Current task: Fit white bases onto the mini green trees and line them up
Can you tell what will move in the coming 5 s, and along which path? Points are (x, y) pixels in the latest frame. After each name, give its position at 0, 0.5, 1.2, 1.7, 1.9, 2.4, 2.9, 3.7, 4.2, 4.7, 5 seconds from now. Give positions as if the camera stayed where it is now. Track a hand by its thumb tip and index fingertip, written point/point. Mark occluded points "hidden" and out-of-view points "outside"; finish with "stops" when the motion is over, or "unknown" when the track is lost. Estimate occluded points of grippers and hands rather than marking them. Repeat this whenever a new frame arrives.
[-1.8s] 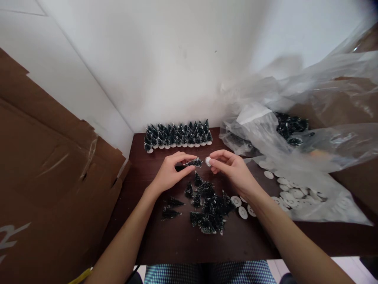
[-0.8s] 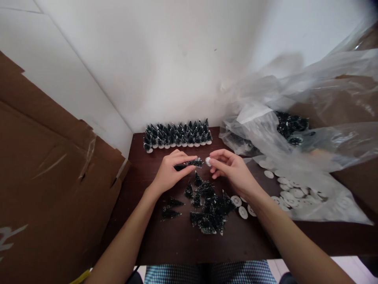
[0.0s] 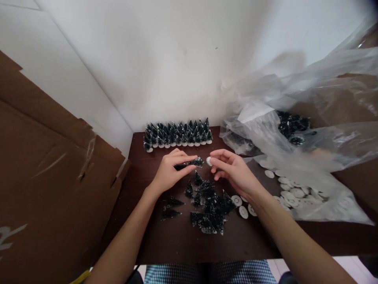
mini green tree: (195, 162) (195, 162) (196, 163) (196, 160) (195, 162) (192, 167) (186, 161) (155, 153) (156, 150) stops
white round base: (209, 161) (209, 161) (208, 162) (206, 163) (205, 164) (202, 167) (195, 161) (160, 156) stops
left hand: (196, 166)/(200, 158) (196, 165)/(199, 157) (197, 166)/(201, 158) (196, 164)/(199, 149) (199, 169)/(194, 140) (203, 173)/(201, 148) (195, 165)/(191, 144) (159, 157)/(154, 143) (159, 156)/(154, 143) (157, 155)/(149, 141) (159, 155)/(135, 131)
right hand: (208, 160)/(211, 156) (208, 159)/(211, 156) (207, 161)/(209, 158) (206, 161)/(208, 158) (206, 161)/(206, 158) (203, 164)/(205, 161) (208, 158)/(209, 155) (207, 162)/(208, 157) (205, 164)/(207, 159) (204, 166)/(205, 161) (203, 169)/(205, 163)

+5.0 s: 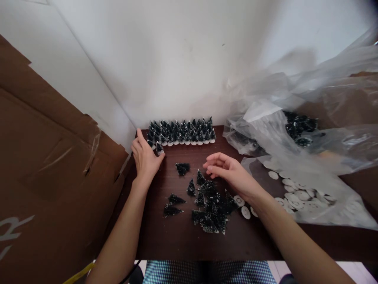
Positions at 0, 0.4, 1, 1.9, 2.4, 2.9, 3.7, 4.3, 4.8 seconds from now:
left hand: (162, 153)/(139, 128) (162, 151)/(137, 135) (160, 148)/(141, 136) (159, 147)/(147, 140) (160, 149)/(136, 132) (180, 163)/(187, 155) (182, 168)/(191, 163) stops
right hand: (206, 167)/(208, 162) (204, 169)/(207, 163) (203, 171)/(204, 166) (202, 172)/(203, 168) (209, 163)/(210, 161) (218, 166)/(213, 168) (233, 205)/(247, 218) (228, 195)/(230, 202) (234, 206)/(249, 214)

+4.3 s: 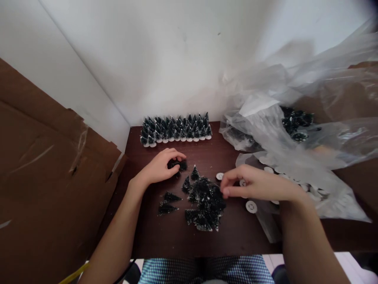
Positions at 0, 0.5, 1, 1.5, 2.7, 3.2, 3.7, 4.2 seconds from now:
mini green tree: (177, 165) (176, 165) (176, 164) (177, 165) (178, 162) (178, 163) (179, 161) (182, 157)
white round base: (220, 176) (220, 176) (220, 176) (224, 178) (219, 175) (204, 168) (204, 166) (206, 156)
white round base: hidden (227, 171) (227, 171) (230, 171) (227, 174) (204, 159) hidden hidden
white round base: (251, 207) (251, 207) (251, 207) (251, 207) (229, 190) (215, 178) stops
white round base: hidden hidden (238, 189) (238, 189) (229, 183) (212, 169) stops
left hand: (179, 165)/(187, 160) (179, 165)/(186, 160) (179, 165)/(186, 160) (179, 165)/(186, 160) (179, 164)/(186, 159) (178, 165)/(187, 159) (181, 164)/(187, 157) (186, 160)/(189, 155)
right hand: (223, 192)/(226, 199) (229, 202)/(244, 210) (225, 173)/(229, 178) (228, 182)/(218, 175) (224, 185)/(238, 170) (208, 169)/(200, 156) (206, 170)/(200, 165) (203, 160)/(200, 153)

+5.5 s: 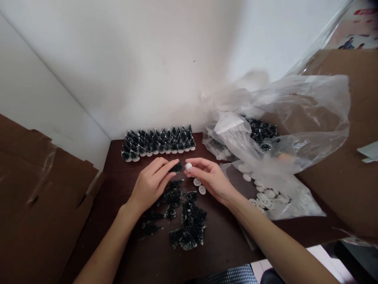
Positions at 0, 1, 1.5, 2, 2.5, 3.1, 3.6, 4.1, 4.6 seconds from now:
mini green tree: (176, 167) (179, 170) (177, 174) (175, 178) (175, 180) (142, 168) (144, 169) (146, 164) (144, 164)
white round base: (188, 166) (188, 169) (185, 172) (184, 175) (184, 177) (148, 167) (149, 170) (152, 169) (151, 168)
left hand: (173, 172)/(180, 161) (177, 175)/(184, 165) (183, 180)/(186, 166) (185, 181)/(187, 165) (184, 182)/(190, 168) (149, 167)/(151, 152) (146, 170)/(153, 150) (150, 167)/(149, 147) (151, 162)/(147, 144)
right hand: (189, 170)/(187, 162) (187, 173)/(187, 165) (185, 178)/(185, 168) (184, 180)/(184, 169) (184, 181)/(184, 170) (190, 166)/(188, 166) stops

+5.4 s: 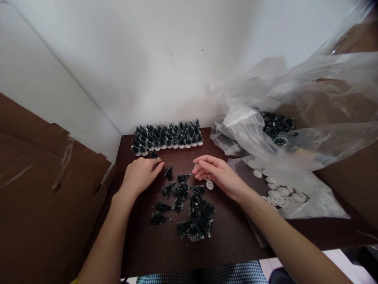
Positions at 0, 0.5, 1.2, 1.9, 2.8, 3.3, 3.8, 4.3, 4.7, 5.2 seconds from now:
mini green tree: (154, 155) (152, 155) (149, 153) (149, 151) (150, 148) stops
white round base: (158, 159) (156, 157) (152, 157) (152, 156) stops
left hand: (162, 163)/(161, 163) (161, 167)/(158, 159) (164, 173)/(157, 159) (161, 171)/(151, 157) (162, 169)/(152, 155) (163, 168)/(152, 155) (161, 165)/(158, 158) (166, 175)/(183, 174) (169, 174)/(181, 174) (167, 177)/(180, 177)
right hand: (197, 160)/(194, 164) (196, 162)/(195, 165) (196, 163)/(194, 165) (196, 165)/(194, 167) (195, 167)/(192, 168) (194, 167)/(192, 168) (201, 164)/(199, 164) (199, 172)/(192, 169) stops

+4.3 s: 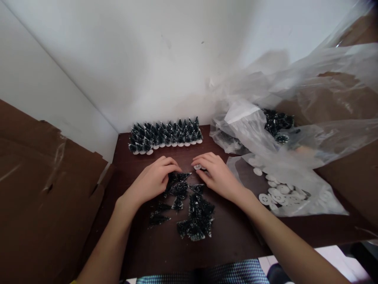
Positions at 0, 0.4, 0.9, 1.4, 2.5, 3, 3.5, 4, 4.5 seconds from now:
mini green tree: (171, 175) (173, 174) (172, 176) (169, 169) (185, 162) (185, 162) (187, 163) (189, 163) (186, 160)
left hand: (165, 174)/(182, 173) (168, 173)/(181, 172) (166, 175)/(179, 176) (163, 168)/(172, 167) (180, 166)/(186, 158) (181, 166)/(187, 158) (182, 168)/(188, 159) (184, 169)/(191, 159) (183, 166)/(186, 149)
right hand: (199, 170)/(191, 168) (199, 170)/(194, 165) (198, 169)/(194, 168) (199, 169)/(195, 166) (198, 159)/(199, 156) (198, 159)/(200, 157) (197, 161)/(199, 158) (196, 164)/(199, 159) (194, 164)/(195, 160)

